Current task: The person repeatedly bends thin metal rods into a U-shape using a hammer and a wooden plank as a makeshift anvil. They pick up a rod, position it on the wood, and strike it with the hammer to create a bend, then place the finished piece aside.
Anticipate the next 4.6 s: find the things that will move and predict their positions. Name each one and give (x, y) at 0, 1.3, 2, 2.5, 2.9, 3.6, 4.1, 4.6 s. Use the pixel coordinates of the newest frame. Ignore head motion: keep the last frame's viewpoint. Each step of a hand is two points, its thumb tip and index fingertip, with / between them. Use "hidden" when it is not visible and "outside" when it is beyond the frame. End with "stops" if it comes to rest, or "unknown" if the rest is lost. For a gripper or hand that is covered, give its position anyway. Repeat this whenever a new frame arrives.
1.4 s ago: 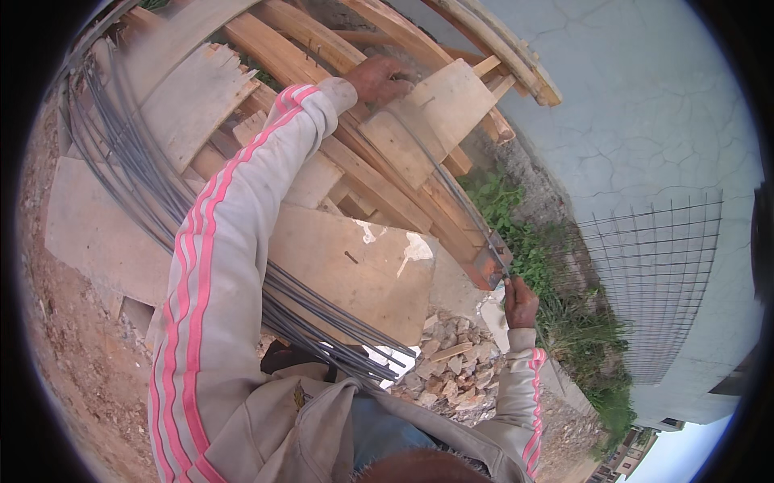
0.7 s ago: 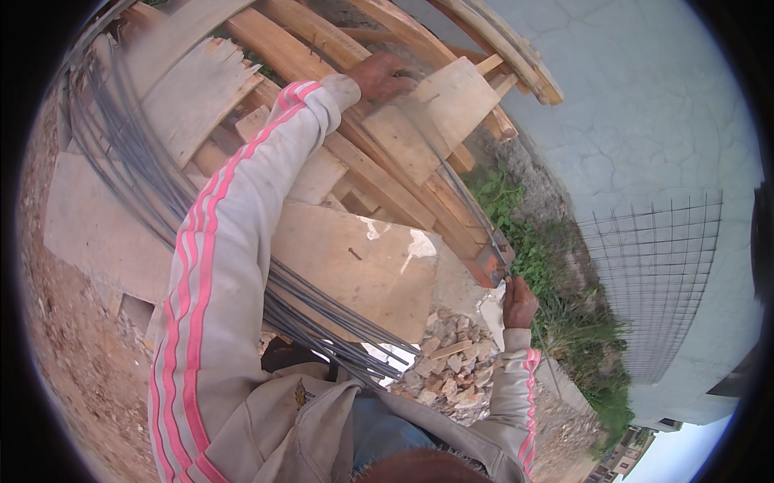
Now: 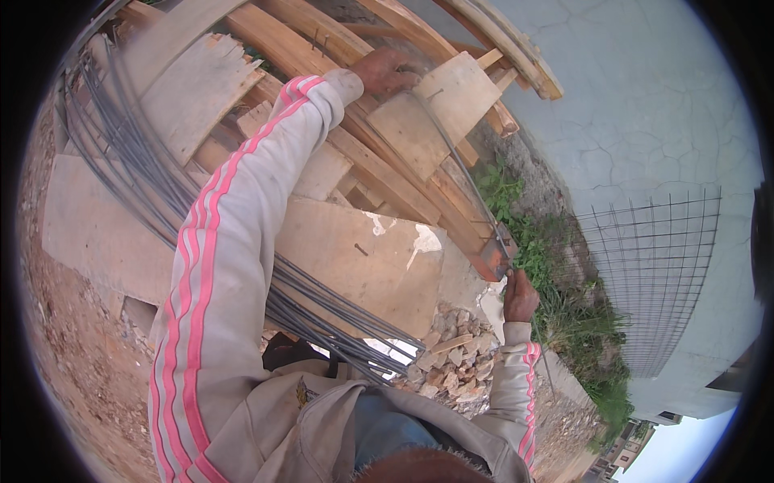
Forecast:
right hand: (511, 273)/(516, 282) (510, 273)/(515, 283) (509, 276)/(514, 283) (510, 276)/(515, 285) (509, 278)/(514, 283) (507, 274)/(510, 277) (507, 277)/(510, 276) (505, 270)/(508, 267)

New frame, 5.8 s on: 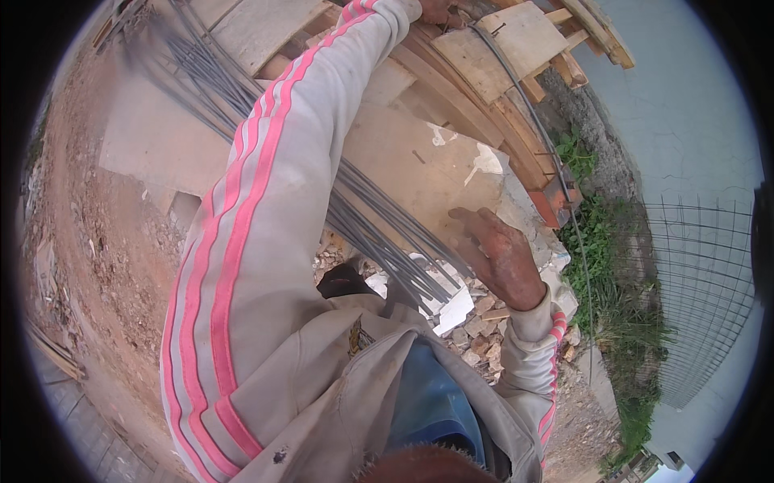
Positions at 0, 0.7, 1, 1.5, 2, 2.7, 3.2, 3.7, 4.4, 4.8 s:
thin steel rod with bent end: (568, 203) (567, 213) (557, 203) (551, 247) hidden hidden hidden hidden (536, 162) (556, 168)
claw hammer with orange and black handle: hidden hidden hidden hidden hidden hidden hidden hidden (471, 329) (558, 301)
left hand: (468, 34)/(473, 26) (467, 17)/(474, 8) (452, 20)/(450, 14) outside outside outside (383, 5)/outside outside outside (453, 20)/(472, 13)
right hand: (467, 239)/(468, 213) (507, 302)/(503, 296) (535, 290)/(542, 283) (477, 269)/(480, 265) (396, 246)/(401, 242) (386, 235)/(390, 224) (386, 235)/(390, 227) (370, 266)/(372, 261) (451, 373)/(457, 352) (507, 362)/(518, 327)

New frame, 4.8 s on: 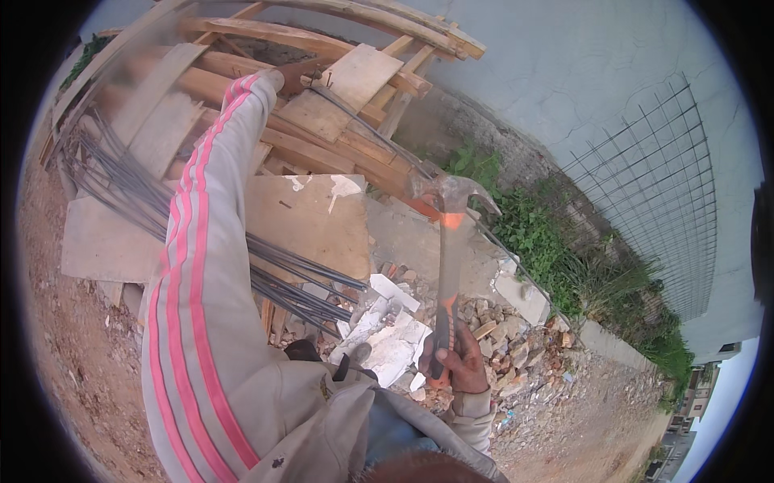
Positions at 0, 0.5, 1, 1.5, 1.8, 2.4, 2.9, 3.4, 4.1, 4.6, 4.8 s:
thin steel rod with bent end: (433, 173) (455, 197) (436, 182) (443, 187) (450, 193) (460, 205) (448, 197) (437, 196) stops
claw hammer with orange and black handle: (449, 268) (364, 86) (339, 93) (340, 100) (342, 109) (341, 213) (330, 228) stops
left hand: (298, 90)/(313, 77) (303, 93)/(314, 83) (304, 92)/(317, 80) (306, 90)/(316, 83) (308, 90)/(319, 81) (307, 91)/(307, 82) (294, 85)/(292, 82) (289, 87)/(281, 83) (278, 97)/(269, 91) (290, 94)/(282, 90) (303, 83)/(296, 81)
right hand: (435, 351)/(435, 316) (363, 142)/(370, 110) (349, 136)/(354, 111) (346, 145)/(350, 125) (343, 152)/(349, 133) (363, 257)/(365, 237) (396, 251)/(404, 228) (490, 243)/(489, 233) stops

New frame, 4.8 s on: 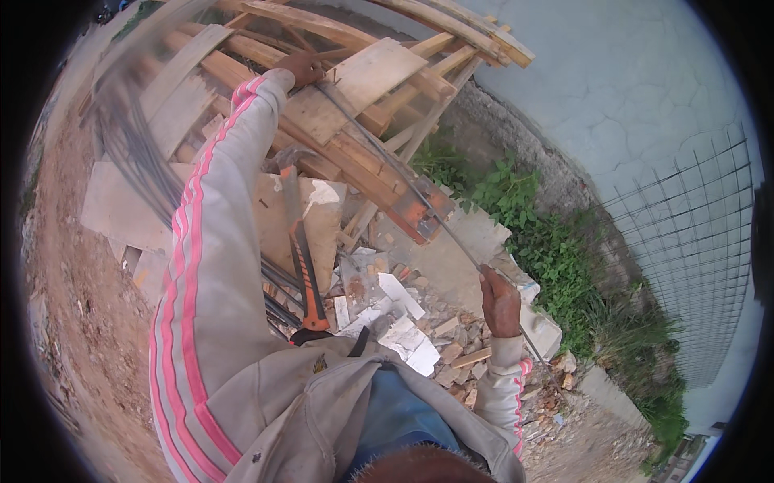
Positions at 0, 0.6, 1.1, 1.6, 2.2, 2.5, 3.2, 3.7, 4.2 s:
thin steel rod with bent end: (435, 217) (432, 214) (435, 220) (434, 219) (439, 200) (440, 197) (472, 178) (476, 188) (432, 174)
claw hammer with orange and black handle: (299, 234) (299, 234) (299, 234) (299, 234) (299, 234) (299, 234) (299, 234) (285, 234) (182, 152)
left hand: (318, 75)/(314, 72) (319, 75)/(312, 74) (316, 77)/(315, 75) (312, 78)/(310, 71) (312, 60)/(313, 56) (254, 76)/(258, 71) (233, 171)/(211, 146) (295, 205)/(281, 176) (187, 128)/(171, 118)
right hand: (484, 278)/(483, 268) (484, 289)/(484, 278) (480, 290)/(482, 281) (477, 287)/(478, 279) (497, 283)/(498, 275) (517, 266)/(520, 262) (597, 273)/(606, 270) (519, 311)/(519, 311) (486, 326)/(485, 325)

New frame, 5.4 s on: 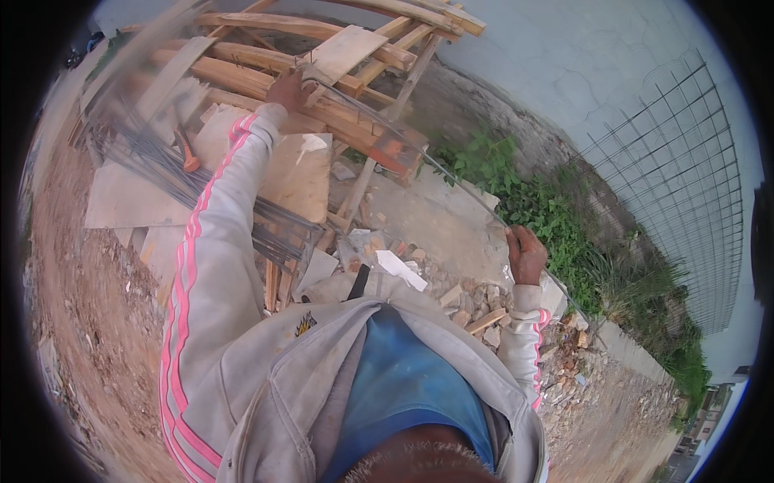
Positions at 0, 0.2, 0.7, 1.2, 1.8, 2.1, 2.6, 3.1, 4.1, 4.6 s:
thin steel rod with bent end: (426, 156) (419, 154) (418, 157) (418, 157) (432, 167) (441, 178) (424, 182) (416, 172) (430, 164) (422, 165)
white pipe bending lever with blue tip: hidden hidden hidden hidden hidden hidden hidden (347, 278) (422, 299) (528, 217)
left hand: (314, 85)/(301, 70) (324, 91)/(307, 75) (337, 83)/(313, 65) (342, 85)/(313, 65) (339, 83)/(312, 61) (334, 82)/(312, 59) (326, 87)/(308, 61) (335, 90)/(310, 65) (346, 89)/(314, 65) (339, 89)/(314, 66)
right hand: (509, 230)/(513, 231) (496, 224)/(499, 225) (481, 222)/(483, 222) (479, 221)/(482, 218) (388, 225)/(387, 221) (370, 256)/(365, 259) (313, 203)/(309, 207) (349, 258)/(348, 259) (421, 361)/(433, 354) (556, 282)/(567, 281)

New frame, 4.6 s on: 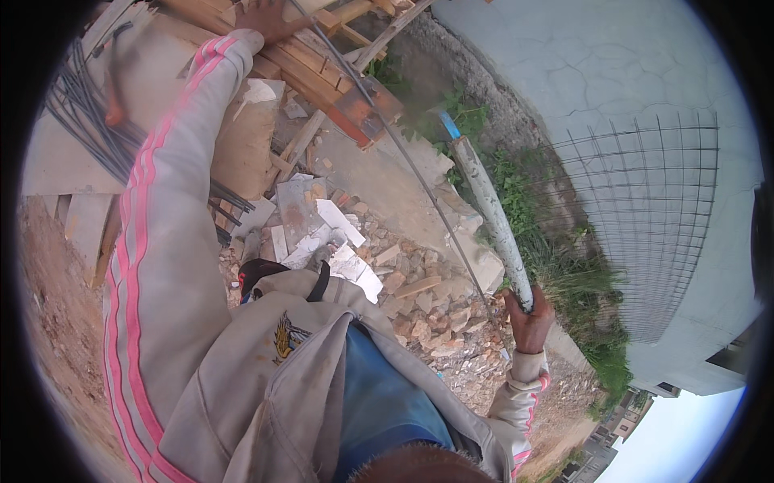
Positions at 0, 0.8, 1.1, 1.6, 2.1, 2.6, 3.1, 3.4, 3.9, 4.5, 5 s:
thin steel rod with bent end: (387, 128) (382, 136) (380, 140) (382, 141) (384, 142) (389, 155) (386, 157) (364, 163) (276, 215) (216, 258) (219, 243)
white pipe bending lever with blue tip: (496, 217) (476, 166) (474, 146) (476, 152) (466, 210) (450, 255) (448, 266) (445, 262) (444, 260) (434, 266) (421, 275)
right hand: (509, 295)/(521, 296) (511, 187)/(521, 182) (513, 156)/(517, 145) (510, 164)/(516, 157) (484, 248)/(496, 239) (445, 291)/(461, 289) (437, 294)/(455, 295) (434, 289)/(449, 291) (434, 284)/(448, 284) (420, 288)/(437, 289) (410, 292)/(425, 292)

